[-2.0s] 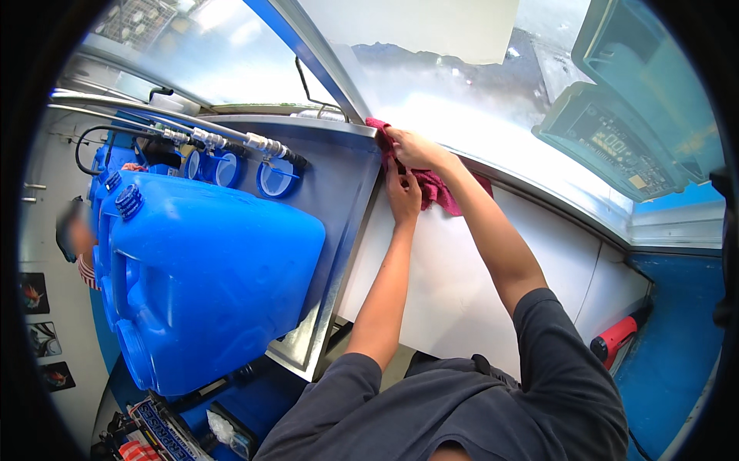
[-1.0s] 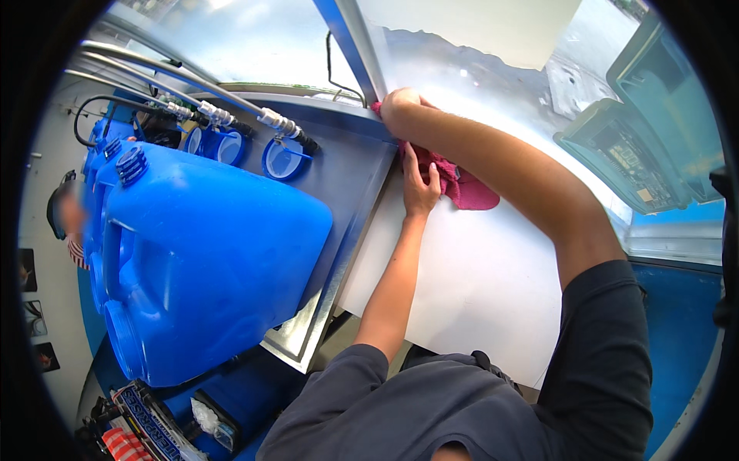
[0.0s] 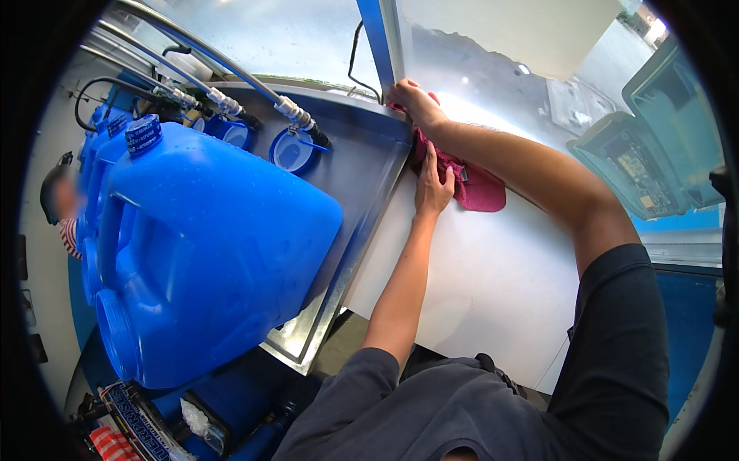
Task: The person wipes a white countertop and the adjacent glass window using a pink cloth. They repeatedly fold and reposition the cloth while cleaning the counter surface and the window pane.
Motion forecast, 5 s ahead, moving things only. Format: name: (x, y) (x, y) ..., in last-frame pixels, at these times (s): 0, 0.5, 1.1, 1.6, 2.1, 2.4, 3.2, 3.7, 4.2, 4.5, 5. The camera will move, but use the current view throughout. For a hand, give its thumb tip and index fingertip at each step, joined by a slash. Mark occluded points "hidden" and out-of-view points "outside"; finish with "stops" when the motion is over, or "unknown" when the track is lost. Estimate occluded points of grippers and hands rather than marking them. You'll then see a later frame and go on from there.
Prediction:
pink cloth: (460, 173) (444, 154) (441, 170) (481, 188) (476, 180) (470, 178) (452, 174) (451, 176) (459, 179) (452, 174) (570, 222)
left hand: (451, 169)/(426, 140) (443, 163)/(418, 140) (413, 120)/(402, 122) (513, 171)/(500, 171) (467, 138)/(460, 137) (450, 135)/(438, 134) (405, 107)/(396, 103) (401, 116)/(398, 119) (427, 131)/(419, 126) (403, 116)/(398, 112) (590, 270)/(593, 232)
right hand: (429, 92)/(403, 86) (483, 209)/(469, 180) (537, 282)/(552, 259) (533, 280)/(550, 257) (532, 275)/(548, 254) (531, 277)/(547, 256) (536, 287)/(552, 262) unknown

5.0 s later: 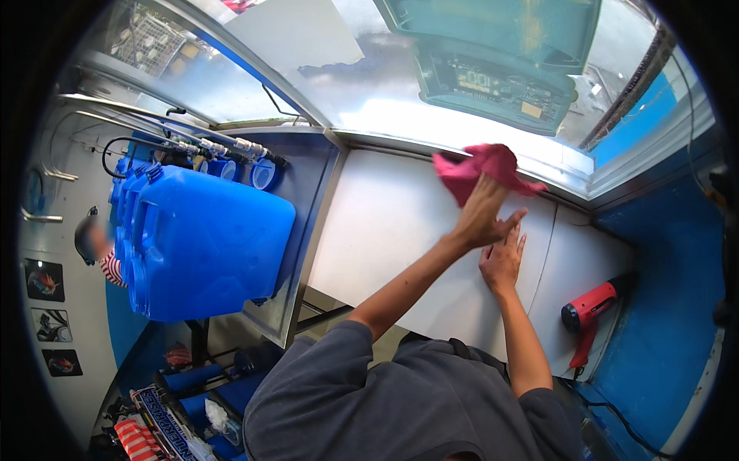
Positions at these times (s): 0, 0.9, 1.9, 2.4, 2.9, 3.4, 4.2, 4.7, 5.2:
pink cloth: (479, 171) (473, 96) (429, 150) (376, 8) (344, 92) (461, 135) (472, 158) (550, 80) (509, 183)
left hand: (522, 214)/(512, 174) (421, 222)/(419, 190) (398, 228)/(397, 214) (396, 226)/(393, 214) (394, 227)/(395, 215) (391, 225)/(391, 212) (382, 224)/(373, 208) (380, 221)/(374, 207) (419, 223)/(422, 216)
right hand: (490, 247)/(503, 220) (451, 116)/(456, 99) (432, 159)/(433, 159) (342, 42)/(353, 36) (346, 108)/(330, 100) (453, 137)/(446, 124) (479, 171)/(480, 164) (540, 93)/(552, 96) (514, 203)/(507, 191)

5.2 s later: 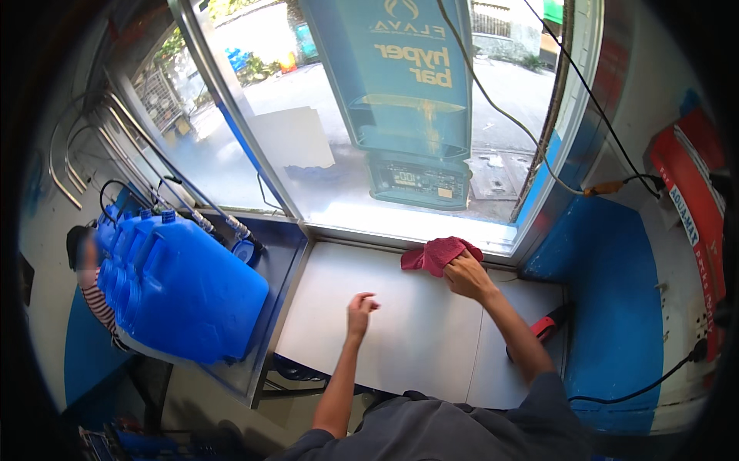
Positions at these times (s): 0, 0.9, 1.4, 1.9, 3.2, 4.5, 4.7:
pink cloth: (440, 255) (435, 189) (452, 219) (499, 194) (409, 278) (316, 349) (343, 339)
left hand: (372, 300)/(374, 295) (424, 208)/(428, 184) (450, 228)/(454, 214) (488, 216)/(495, 180) (393, 292)/(378, 289) (291, 348)/(290, 337) (331, 343)/(316, 317)
right hand: (446, 270)/(439, 261) (464, 235)/(459, 203) (455, 228)/(465, 212) (509, 214)/(518, 206) (415, 306)/(422, 293) (367, 355)/(372, 334) (363, 347)/(362, 332)

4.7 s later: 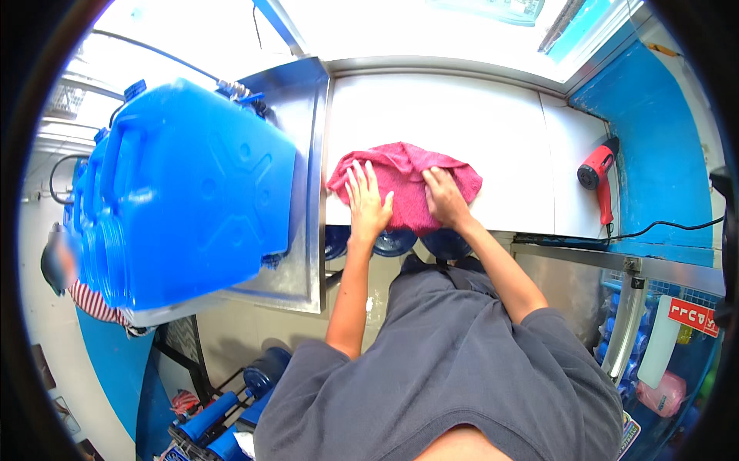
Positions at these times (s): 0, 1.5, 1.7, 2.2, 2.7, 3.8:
pink cloth: (404, 182) (407, 109) (475, 120) (516, 129) (491, 161) (409, 173)
left hand: (390, 191)/(365, 163) (401, 109)/(375, 90) (471, 122)/(454, 96) (514, 123)/(502, 96) (484, 165)/(478, 135) (388, 179)/(383, 171)
right hand: (430, 186)/(425, 168) (423, 113)/(432, 98) (483, 125)/(497, 115) (523, 134)/(547, 127) (499, 179)/(531, 172) (406, 171)/(417, 151)

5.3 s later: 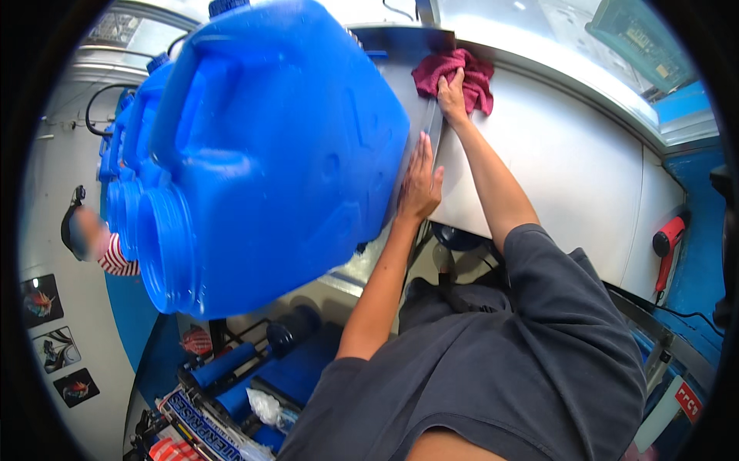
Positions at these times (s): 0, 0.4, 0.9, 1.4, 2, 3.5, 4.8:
pink cloth: (455, 76) (449, 143) (425, 225) (392, 283) (414, 197) (593, 280) (533, 262)
left hand: (442, 169)/(422, 136) (450, 173)/(430, 134) (416, 266)/(413, 236) (397, 310)/(381, 285) (413, 275)/(399, 244) (590, 276)/(591, 269) (527, 239)/(513, 248)
right hand: (439, 75)/(460, 65) (427, 165)/(442, 144) (408, 265)/(416, 248) (396, 307)/(395, 291) (421, 194)/(420, 190) (605, 280)/(614, 269) (567, 252)/(572, 253)

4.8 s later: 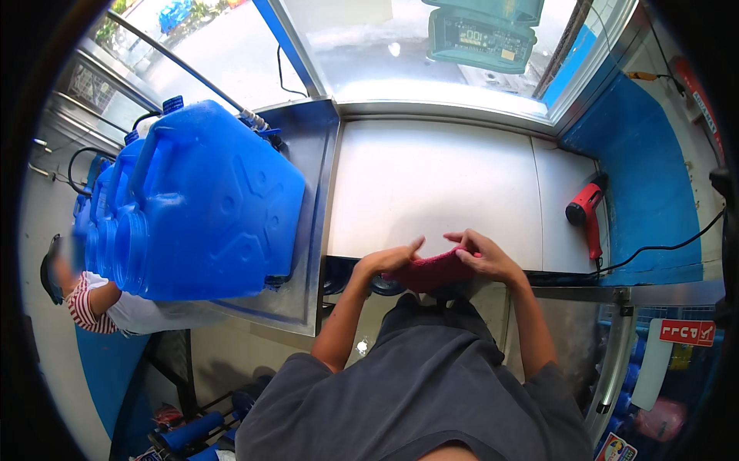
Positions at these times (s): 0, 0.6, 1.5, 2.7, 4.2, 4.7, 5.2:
pink cloth: (434, 272) (459, 241) (486, 211) (507, 163) (414, 224) (459, 234) (501, 221)
left hand: (424, 254)/(419, 267) (463, 234)/(462, 224) (485, 227)/(470, 198) (506, 158)/(507, 141) (425, 253)/(407, 226) (470, 264)/(478, 237) (509, 226)/(519, 199)
right hand: (460, 250)/(466, 250) (471, 229)/(461, 203) (502, 214)/(504, 198) (506, 161)/(518, 151) (447, 263)/(449, 253) (476, 242)/(486, 217) (509, 230)/(530, 213)

